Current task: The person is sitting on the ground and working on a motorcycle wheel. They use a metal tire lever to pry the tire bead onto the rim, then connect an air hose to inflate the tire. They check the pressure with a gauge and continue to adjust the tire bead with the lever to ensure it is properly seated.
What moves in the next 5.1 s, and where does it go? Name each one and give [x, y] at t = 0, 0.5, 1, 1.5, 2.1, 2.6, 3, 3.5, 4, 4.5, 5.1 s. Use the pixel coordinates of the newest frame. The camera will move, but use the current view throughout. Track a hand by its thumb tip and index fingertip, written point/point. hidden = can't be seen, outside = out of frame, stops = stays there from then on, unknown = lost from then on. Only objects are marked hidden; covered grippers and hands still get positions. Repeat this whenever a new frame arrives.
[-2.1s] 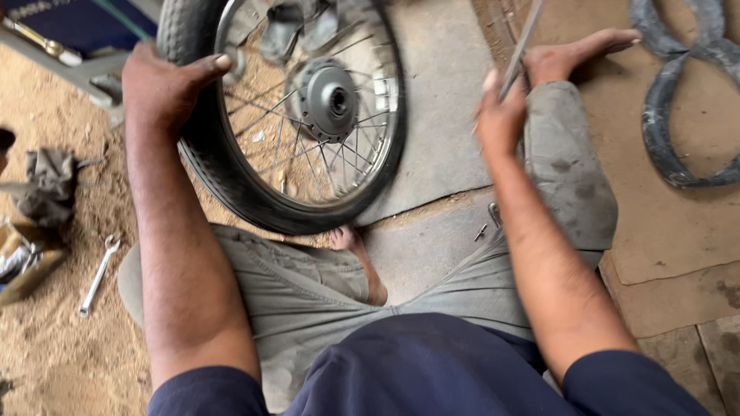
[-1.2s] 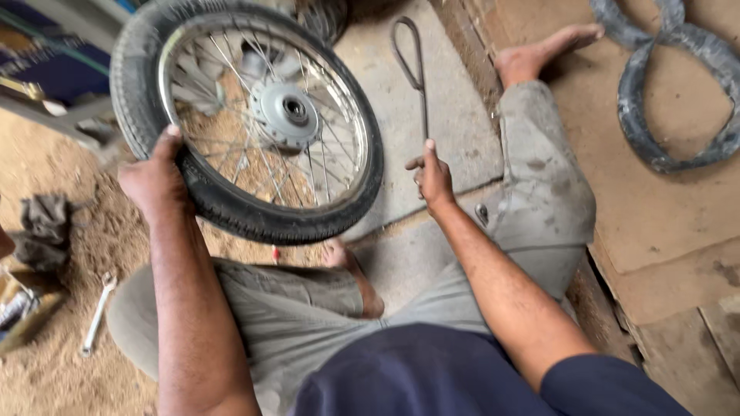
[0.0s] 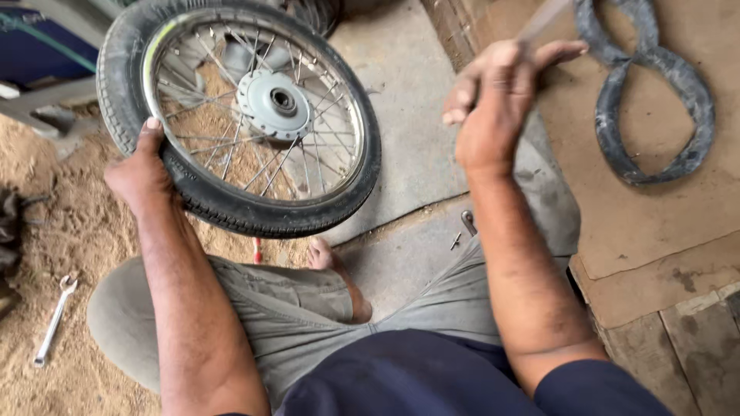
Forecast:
spoked motorcycle wheel with tire: [249, 112] [243, 101] [238, 94] [244, 88] [288, 89] [288, 71] [285, 71] [286, 78] [281, 82] [269, 47] [258, 37]
metal tire lever with loop handle: [539, 23] [481, 20] [525, 15] [402, 155] [397, 208] stops
left hand: [152, 126]/[143, 139] [148, 115]/[126, 125] [145, 105]/[127, 122] [166, 91]/[132, 115] [238, 75]/[162, 53] [237, 69]/[172, 59] [220, 66]/[157, 61] [219, 75]/[152, 68] [216, 81]/[154, 75] [193, 69]/[132, 65] [188, 76]/[163, 80]
right hand: [488, 91]/[469, 91] [468, 81]/[440, 111] [514, 85]/[481, 99] [399, 188]/[394, 208] [377, 139]/[377, 148] [345, 144]/[342, 126] [363, 139]/[359, 141] [346, 142]/[341, 143] [350, 137]/[348, 134] [161, 84]/[162, 88] outside

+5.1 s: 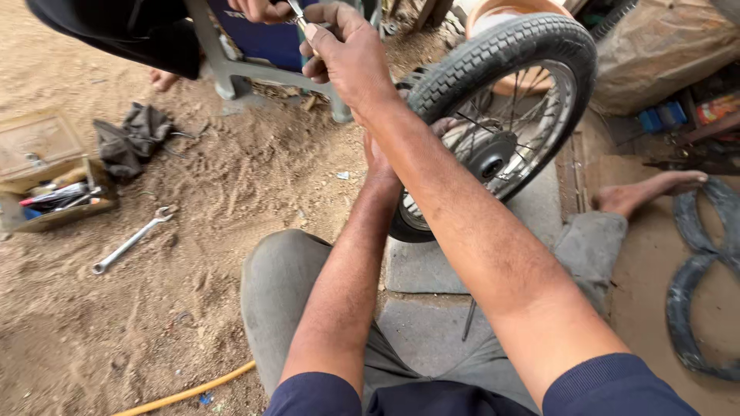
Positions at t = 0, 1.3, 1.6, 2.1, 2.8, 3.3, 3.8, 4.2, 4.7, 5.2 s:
spoked motorcycle wheel with tire: [488, 125] [484, 154] [492, 154] [516, 144] [521, 148] [529, 161] [555, 153] [551, 131] [536, 152] [526, 163]
dial tire pressure gauge: [303, 25] [482, 230] [480, 227] [475, 230] [463, 239] [475, 274] [466, 267] stops
yellow air hose with nozzle: [191, 392] [191, 392] [191, 392] [191, 392] [191, 392] [191, 392] [191, 392] [289, 316] [401, 229] [472, 276]
left hand: [427, 122]/[398, 113] [460, 132]/[421, 102] [463, 137]/[419, 96] [455, 159]/[424, 122] [450, 181]/[419, 145] [465, 171]/[436, 122] [493, 168]/[475, 107] [477, 153]/[460, 98] [472, 150]/[459, 99] [460, 170]/[458, 101]
right hand: [312, 25]/[304, 14] [448, 219]/[449, 221] [446, 229]/[447, 228] [438, 231]/[439, 229] [426, 227]/[427, 226] [445, 263]/[440, 264] [323, 280]/[320, 278] [313, 274]/[315, 270] [404, 234]/[411, 236] [530, 202]/[513, 212]

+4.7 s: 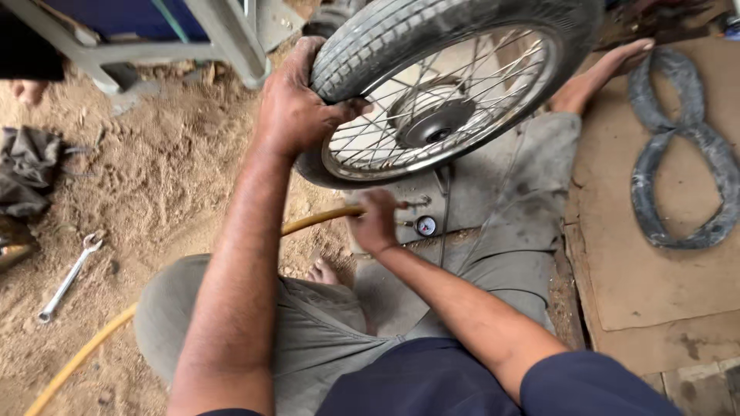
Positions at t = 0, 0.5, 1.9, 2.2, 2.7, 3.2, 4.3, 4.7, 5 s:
spoked motorcycle wheel with tire: [439, 90] [435, 104] [434, 95] [433, 98] [432, 97] [429, 95] [425, 98] [384, 90] [340, 87]
yellow air hose with nozzle: [318, 218] [389, 292] [457, 273] [442, 269] [447, 267] [437, 267] [366, 305] [329, 347] [345, 325]
left hand: [365, 109]/[332, 47] [360, 136]/[334, 48] [349, 143]/[323, 70] [354, 140]/[321, 63] [359, 140]/[329, 70] [353, 138]/[320, 64] [354, 141]/[318, 70] [336, 111]/[287, 73] [283, 110]/[238, 95]
right hand: [342, 208]/[350, 208] [462, 140]/[448, 154] [453, 108]/[450, 130] [443, 115]/[437, 144] [447, 112]/[440, 141] [447, 110]/[441, 135] [384, 189]/[387, 190] [366, 285]/[346, 267] [420, 230]/[413, 221]

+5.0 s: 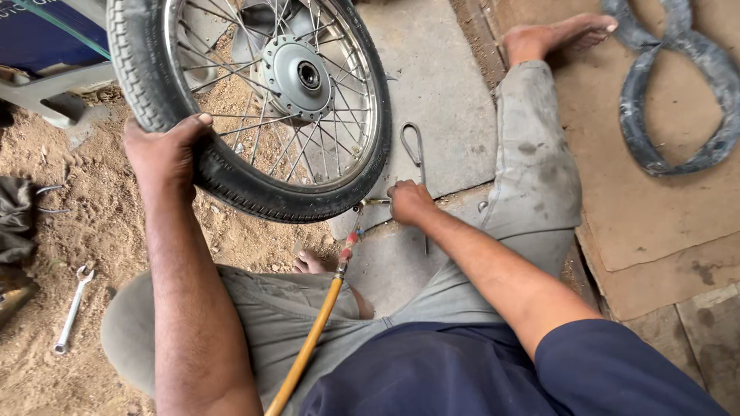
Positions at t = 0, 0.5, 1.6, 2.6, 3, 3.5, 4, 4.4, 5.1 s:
spoked motorcycle wheel with tire: [264, 79] [265, 80] [258, 79] [255, 86] [249, 93] [253, 94] [266, 83] [266, 83] [280, 37]
dial tire pressure gauge: [391, 200] [406, 200] [469, 58] [385, 76] [382, 114] [380, 115] [410, 119] [404, 80] outside
left hand: [204, 119]/[156, 112] [193, 125]/[155, 120] [191, 121]/[149, 117] [191, 119]/[147, 115] [191, 119]/[144, 116] [208, 111]/[157, 106] [296, 105]/[222, 91] [294, 102]/[207, 78] [385, 112]/[342, 62]
right hand: [399, 206]/[392, 198] [403, 204]/[411, 197] [487, 34]/[478, 31] [376, 103]/[370, 118] [356, 142]/[358, 137] [363, 144]/[368, 147] [383, 140]/[383, 139] [432, 85]/[401, 97] outside

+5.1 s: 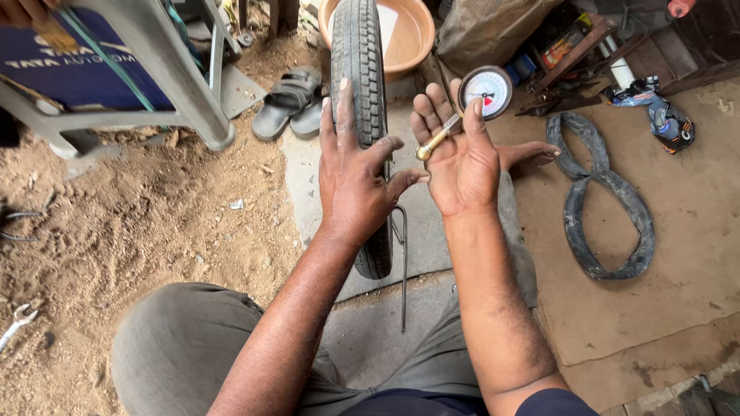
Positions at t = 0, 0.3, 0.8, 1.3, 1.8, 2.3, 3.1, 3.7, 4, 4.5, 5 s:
spoked motorcycle wheel with tire: [361, 127] [374, 130] [375, 126] [385, 123] [400, 106] [414, 105] [434, 103] [429, 103] [433, 104] [397, 104] [411, 116]
dial tire pressure gauge: [478, 99] [482, 101] [486, 107] [507, 108] [541, 99] [564, 94] [567, 127] [591, 104] [566, 103] [503, 152] [413, 190]
left hand: [420, 182]/[397, 147] [422, 174]/[415, 141] [413, 156]/[412, 134] [423, 155]/[424, 116] [455, 104]/[434, 109] [473, 87]/[452, 99] [503, 77]/[469, 100] [489, 61]/[457, 93] [485, 74]/[460, 39] [393, 92]/[358, 10] [400, 109]/[391, 38]
right hand: [481, 104]/[455, 83] [501, 108]/[449, 90] [475, 122]/[455, 101] [490, 122]/[464, 113] [517, 120]/[488, 103] [522, 124]/[505, 94] [507, 164]/[517, 122] [519, 129]/[532, 92] [499, 109]/[493, 100] [467, 155]/[464, 147] [383, 198]/[382, 196]

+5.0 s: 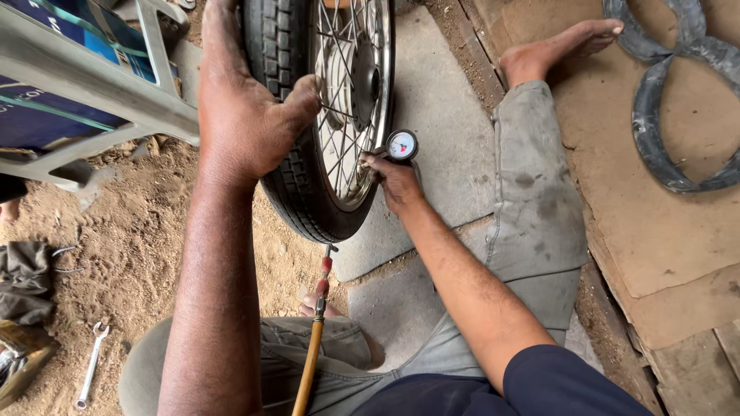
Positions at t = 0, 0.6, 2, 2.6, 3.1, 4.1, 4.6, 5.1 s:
spoked motorcycle wheel with tire: [324, 92] [315, 95] [285, 103] [346, 148] [324, 185] [246, 191] [255, 196] [249, 189]
dial tire pressure gauge: [399, 147] [396, 154] [477, 193] [461, 237] stops
left hand: [309, 83]/outside [305, 85]/outside [164, 58]/[110, 47] [291, 162]/[201, 62] [257, 121]/[205, 93] [141, 231]/[117, 232] [86, 235]/[115, 231] [124, 188]/[113, 192]
right hand: [369, 160]/[368, 157] [365, 169]/[366, 159] [475, 206]/[487, 201] [440, 106]/[509, 58] [308, 217]/[349, 135] [438, 227]/[451, 218] [442, 231]/[454, 232] [326, 219]/[331, 201]

